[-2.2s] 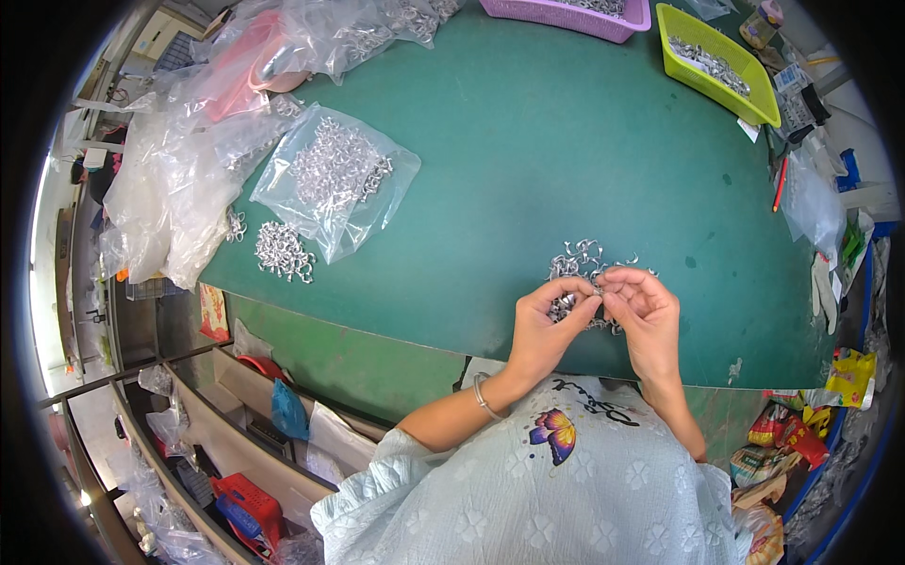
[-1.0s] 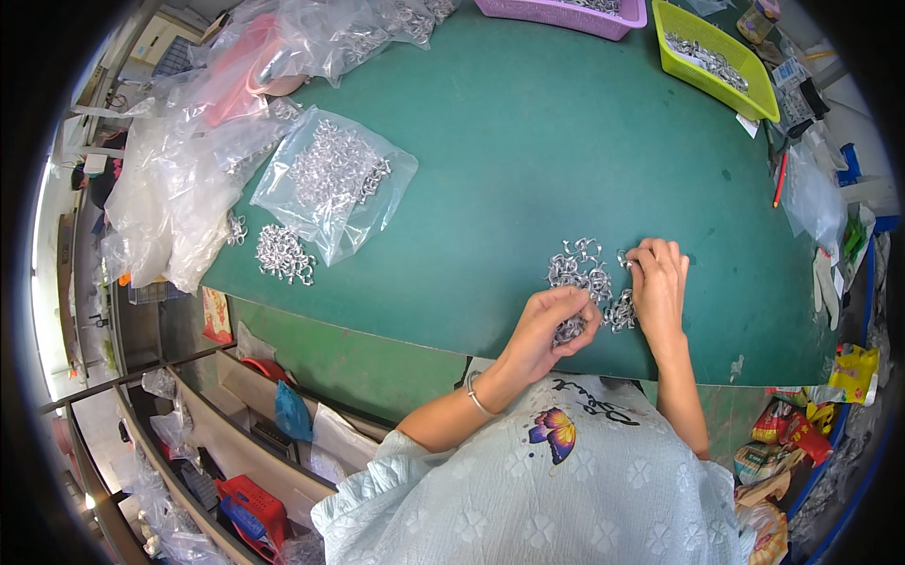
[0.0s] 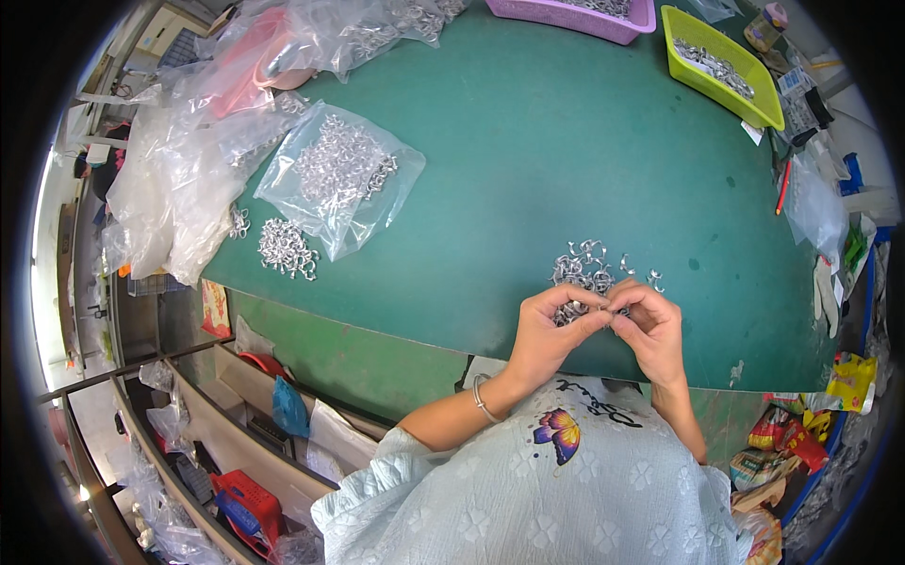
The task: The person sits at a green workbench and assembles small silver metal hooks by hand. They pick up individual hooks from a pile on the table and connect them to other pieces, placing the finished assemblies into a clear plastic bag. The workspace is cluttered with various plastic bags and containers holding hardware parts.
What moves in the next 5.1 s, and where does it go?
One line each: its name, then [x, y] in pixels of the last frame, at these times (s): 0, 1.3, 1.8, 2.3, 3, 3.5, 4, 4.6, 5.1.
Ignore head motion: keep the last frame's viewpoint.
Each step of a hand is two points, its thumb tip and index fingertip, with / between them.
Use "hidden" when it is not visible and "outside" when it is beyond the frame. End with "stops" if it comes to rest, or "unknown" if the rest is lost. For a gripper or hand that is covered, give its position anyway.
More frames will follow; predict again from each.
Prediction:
handful of silver metal hooks: [570, 312] [574, 313] [571, 314] [381, 284] [544, 302] [575, 304] [577, 311] [577, 309] [559, 336]
small silver metal hook: hidden [612, 304] [614, 311] [392, 255] hidden hidden hidden hidden hidden
small silver metal hook: hidden hidden hidden hidden [589, 293] [613, 295] [614, 318] [616, 316] hidden
left hand: [604, 314]/[602, 304] [606, 310]/[610, 295] [602, 311]/[605, 308] [385, 259]/[393, 261] [569, 293]/[569, 276] [610, 307]/[607, 295] [612, 319]/[610, 311] [603, 316]/[603, 312] [569, 311]/[575, 320]
right hand: [610, 320]/[612, 310] [617, 312]/[618, 303] [615, 313]/[618, 302] [630, 271]/[630, 251] [600, 301]/[591, 281] [624, 300]/[610, 295] [617, 322]/[613, 313] [629, 324]/[635, 299] [585, 318]/[603, 274]

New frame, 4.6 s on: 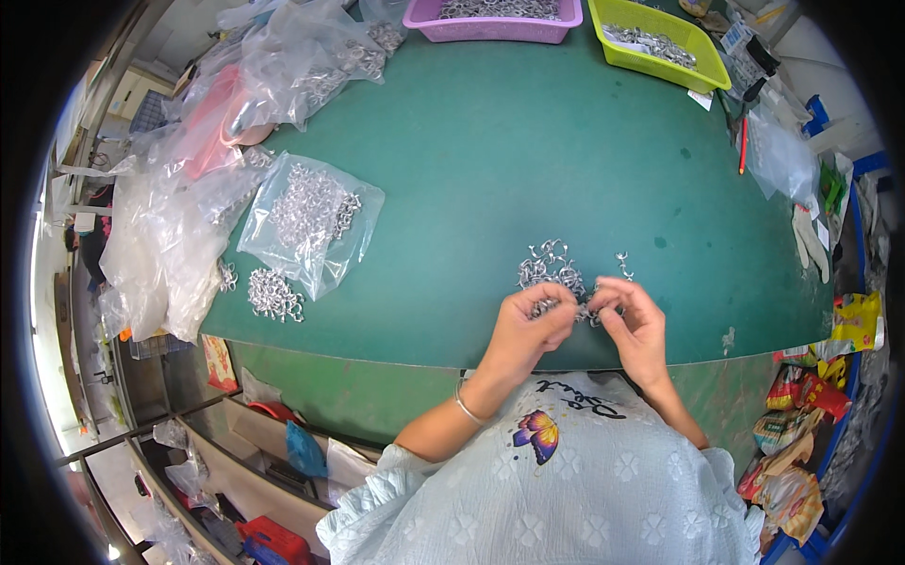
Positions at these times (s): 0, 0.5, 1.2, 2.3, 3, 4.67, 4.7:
handful of silver metal hooks: [542, 308] [530, 337] [549, 345] [548, 318] [550, 333] [552, 324] [552, 324]
small cluster of silver hooks: [605, 305] [576, 296] hidden hidden hidden hidden hidden
small silver metal hook: [622, 257] [622, 257] [612, 267] [585, 307] hidden hidden hidden
small silver metal hook: hidden hidden hidden hidden [596, 278] [591, 311] [591, 312]
left hand: [568, 310]/[569, 306] [535, 312]/[544, 319] [568, 322]/[581, 325] [580, 312]/[579, 308] [567, 311]/[575, 316] [585, 320]/[585, 308] [585, 321]/[585, 309]
right hand: [599, 313]/[601, 287] [560, 315]/[568, 270] [617, 271]/[621, 262] [594, 313]/[595, 293] [602, 287]/[602, 269] [593, 320]/[595, 303] [593, 321]/[595, 302]

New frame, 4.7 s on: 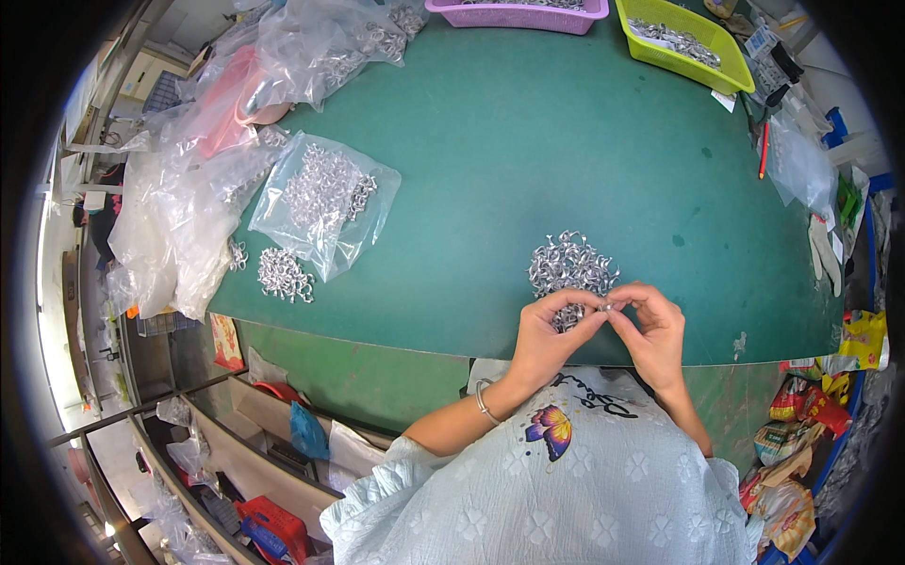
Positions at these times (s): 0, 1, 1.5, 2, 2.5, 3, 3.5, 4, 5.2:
handful of silver metal hooks: [567, 316] [566, 328] [565, 308] [567, 310] [569, 315] [564, 335] [565, 332] [574, 321] [569, 335]
small silver metal hook: [614, 275] [613, 277] [617, 276] [603, 299] [608, 310] hidden hidden hidden hidden
left hand: [600, 316]/[601, 303] [577, 295]/[590, 297] [592, 302]/[596, 293] [598, 308]/[599, 297] [599, 313]/[600, 309] [568, 307]/[577, 321] [572, 308]/[588, 317] [604, 320]/[603, 303] [583, 304]/[591, 319]
right hand: [608, 316]/[612, 297] [625, 282]/[629, 276] [631, 278]/[632, 277] [614, 307]/[615, 297] [610, 318]/[612, 301] [625, 294]/[626, 284] [620, 294]/[620, 288] [616, 295]/[617, 286] [615, 306]/[623, 288]

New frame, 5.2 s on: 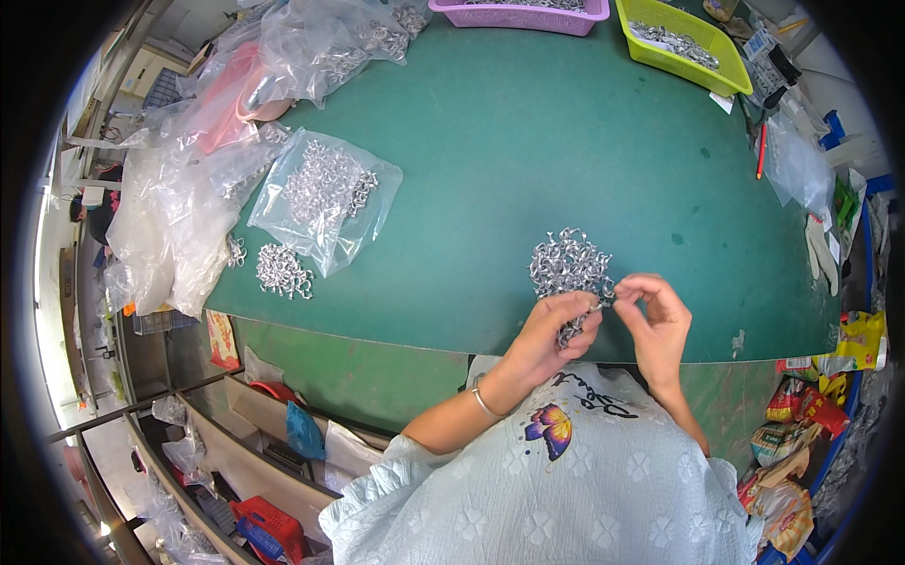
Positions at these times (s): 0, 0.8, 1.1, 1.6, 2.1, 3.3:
handful of silver metal hooks: [570, 331] [563, 307] [564, 314] [565, 317] [472, 301] [367, 229]
small silver metal hook: [609, 295] [602, 294] [600, 305] [606, 307] [501, 273] hidden
left hand: [584, 300]/[591, 315] [591, 305]/[595, 291] [597, 311]/[600, 299] [596, 315]/[600, 304] [493, 286]/[491, 278] [348, 223]/[351, 212]
right hand: [616, 302]/[624, 284] [612, 295]/[612, 286] [608, 306]/[606, 299] [610, 317]/[611, 301] [602, 312]/[606, 287] [612, 295]/[614, 283]

